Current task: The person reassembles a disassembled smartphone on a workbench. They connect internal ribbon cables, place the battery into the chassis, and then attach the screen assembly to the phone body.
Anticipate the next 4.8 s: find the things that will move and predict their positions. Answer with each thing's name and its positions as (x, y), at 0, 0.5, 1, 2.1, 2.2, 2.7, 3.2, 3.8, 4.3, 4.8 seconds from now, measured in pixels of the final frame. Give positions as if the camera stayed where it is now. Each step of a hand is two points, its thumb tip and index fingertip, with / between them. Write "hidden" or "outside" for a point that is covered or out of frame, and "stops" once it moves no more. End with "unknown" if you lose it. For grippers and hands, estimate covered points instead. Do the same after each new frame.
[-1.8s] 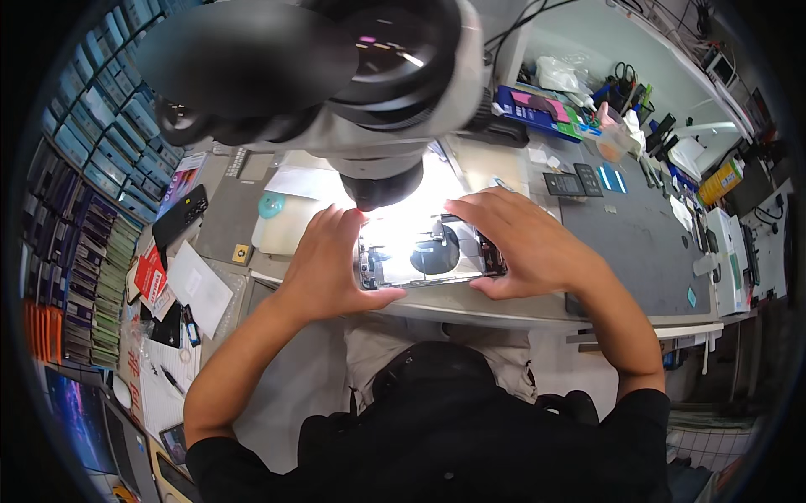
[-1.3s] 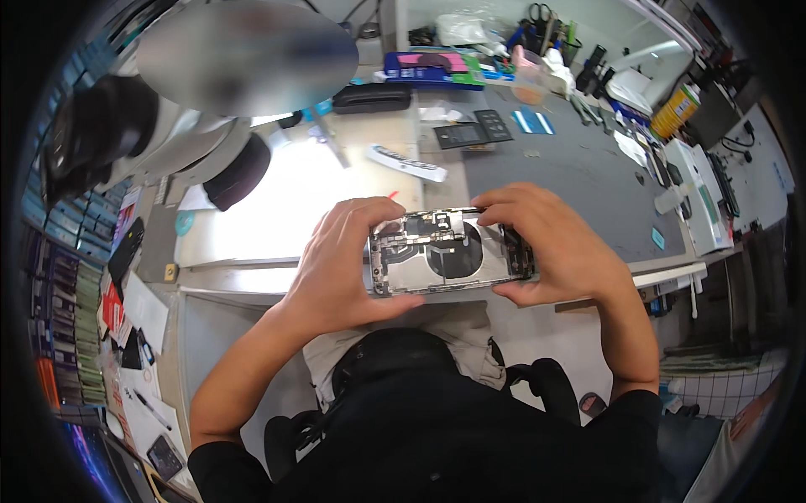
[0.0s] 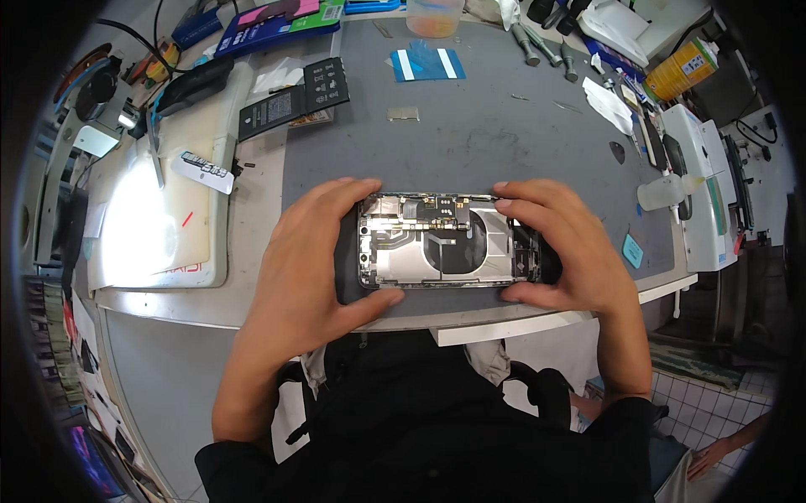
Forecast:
opened smartphone chassis: (448, 241) (439, 242) (431, 243) (434, 244) (433, 242) (432, 243) (432, 244) (426, 245) (427, 244) (436, 245)
left hand: (379, 290)/(368, 183) (387, 303)/(372, 190) (390, 301)/(380, 201) (392, 305)/(375, 208) (390, 303)/(374, 207) (388, 308)/(369, 201) (390, 298)/(372, 193) (390, 293)/(375, 192) (391, 291)/(375, 191) (392, 298)/(371, 193)
right hand: (503, 289)/(500, 206) (486, 307)/(478, 218) (469, 298)/(455, 218) (478, 293)/(476, 215) (477, 292)/(475, 213) (476, 278)/(458, 217) (448, 226)/(438, 212) (439, 227)/(437, 213) (449, 221)/(439, 206) (437, 202)/(435, 189)

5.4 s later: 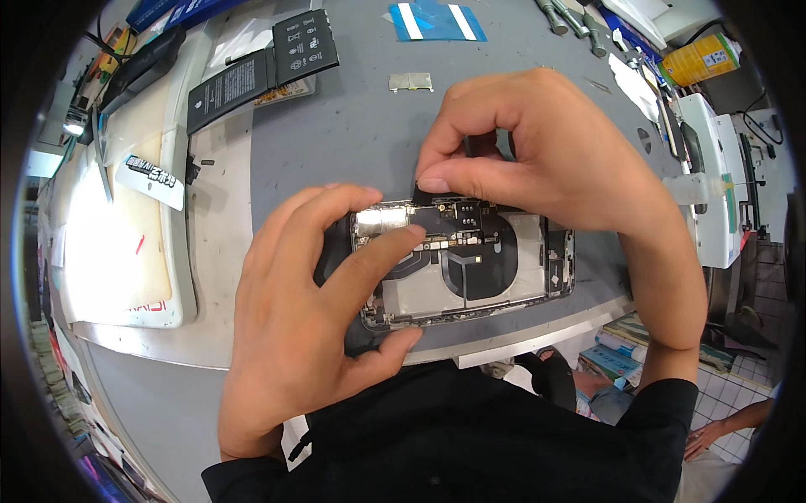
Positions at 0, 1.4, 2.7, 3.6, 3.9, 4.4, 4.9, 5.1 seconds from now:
left hand: (390, 332)/(400, 234) (398, 337)/(393, 213) (400, 339)/(388, 217) (395, 324)/(395, 212) (394, 325)/(401, 208) (414, 330)/(393, 197) (423, 332)/(392, 196) (422, 331)/(392, 196)
right hand: (438, 183)/(443, 171) (520, 237)/(503, 221) (535, 199)/(520, 184) (533, 197)/(514, 176) stops

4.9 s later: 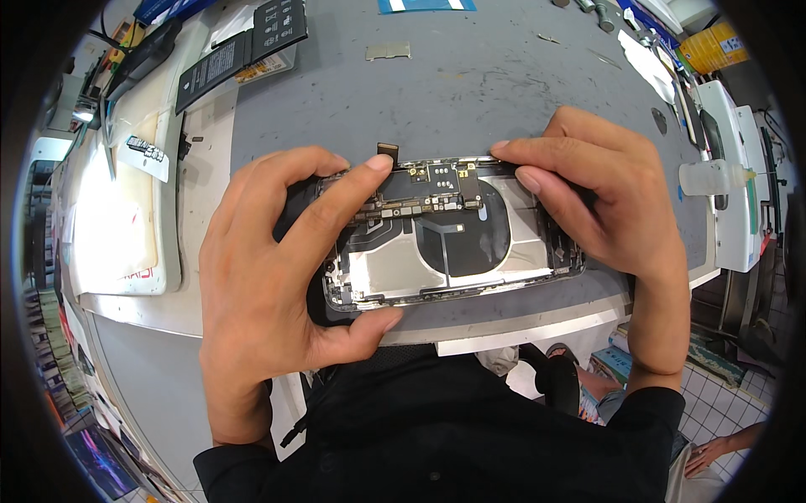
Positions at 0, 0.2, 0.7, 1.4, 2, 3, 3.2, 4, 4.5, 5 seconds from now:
opened smartphone chassis: (451, 233) (450, 231) (449, 232) (448, 230) (459, 256) (274, 203) (276, 183) (275, 195) (308, 177) (306, 181)
SIM ejector pin: hidden hidden hidden hidden hidden hidden hidden hidden (503, 153) (454, 135)
left hand: (396, 313)/(364, 165) (396, 312)/(364, 165) (389, 309)/(366, 166) (388, 308)/(363, 165) (370, 289)/(379, 292) (156, 218)/(273, 119) (153, 200)/(289, 101) (171, 198)/(288, 113) (180, 173)/(332, 92) (180, 172)/(327, 100)
right hand: (530, 169)/(505, 146) (529, 171)/(504, 147) (531, 173)/(505, 146) (531, 170)/(518, 145) (544, 244)/(544, 221) (412, 121)/(385, 117) outside (495, 6)/outside (525, 157)/(530, 151) (481, 158)/(481, 128)

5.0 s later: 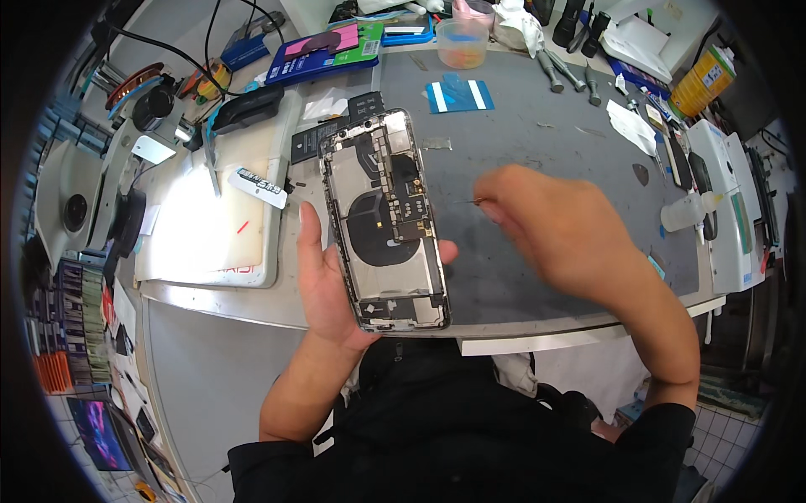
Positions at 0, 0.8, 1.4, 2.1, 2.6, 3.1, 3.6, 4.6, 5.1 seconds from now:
SIM ejector pin: (472, 201) (453, 218) (450, 216) (455, 214) (459, 219) (479, 188) hidden hidden (479, 189)
SIM card tray: hidden hidden hidden hidden hidden hidden (448, 208) (452, 206) (473, 263)
left hand: (295, 204)/(402, 176) (294, 205)/(407, 174) (295, 204)/(408, 176) (303, 201)/(414, 171) (305, 202)/(419, 179) (309, 199)/(410, 172) (312, 201)/(420, 182) (310, 202)/(423, 182) (305, 203)/(400, 169)
right hand: (489, 215)/(486, 197) (485, 230)/(467, 207) (485, 230)/(467, 207) (481, 234)/(472, 214) (466, 241)/(474, 215) (505, 195)/(495, 177) (453, 209)/(452, 215) (459, 201)/(460, 212) (496, 272)/(495, 268)

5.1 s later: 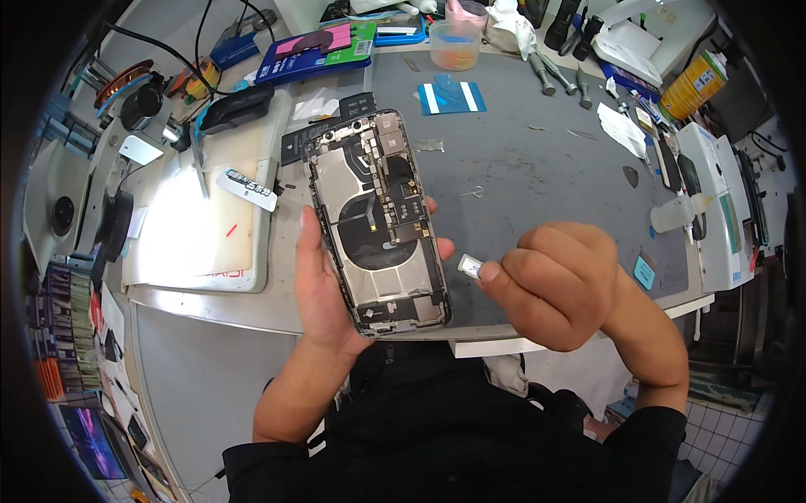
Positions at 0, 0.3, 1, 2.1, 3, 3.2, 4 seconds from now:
SIM card tray: (471, 267) (471, 261) (525, 95) (516, 91) stops
left hand: (296, 205)/(393, 171) (291, 208)/(388, 174) (296, 209)/(388, 175) (299, 206)/(402, 172) (304, 211)/(417, 180) stops
right hand: (490, 274)/(490, 271) (497, 270)/(495, 266) (521, 90)/(537, 94) (470, 208)/(478, 204) (426, 179)/(412, 146) (431, 176)/(416, 143) (442, 176)/(430, 138)

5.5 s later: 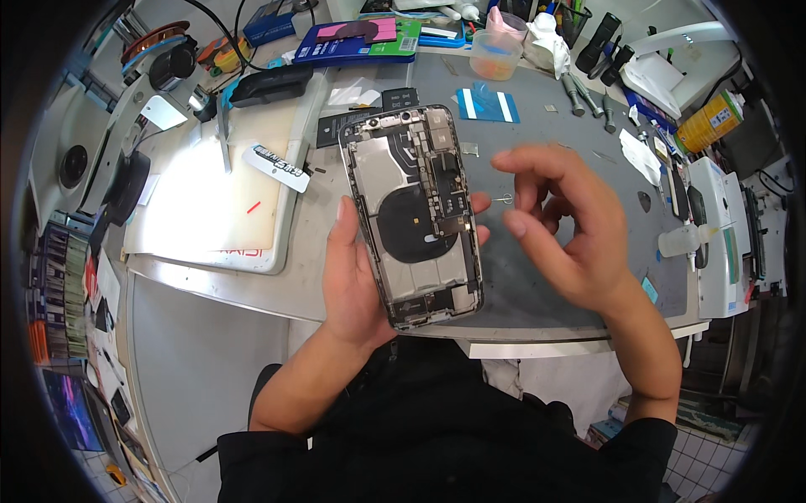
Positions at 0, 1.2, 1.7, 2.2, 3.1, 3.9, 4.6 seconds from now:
opened smartphone chassis: (412, 219) (418, 219) (419, 209) (420, 210) (421, 211) (391, 208) (389, 193)
left hand: (330, 192)/(440, 165) (327, 176)/(441, 148) (323, 164)/(445, 130) (331, 165)/(447, 140) (311, 166)/(454, 136) (303, 176)/(407, 135) (309, 163)/(406, 128)
right hand: (507, 222)/(495, 160) (464, 322)/(459, 235) (469, 323)/(458, 255) (484, 326)/(418, 306) (485, 330)/(420, 321) (544, 248)/(548, 226) (445, 351)/(440, 329)

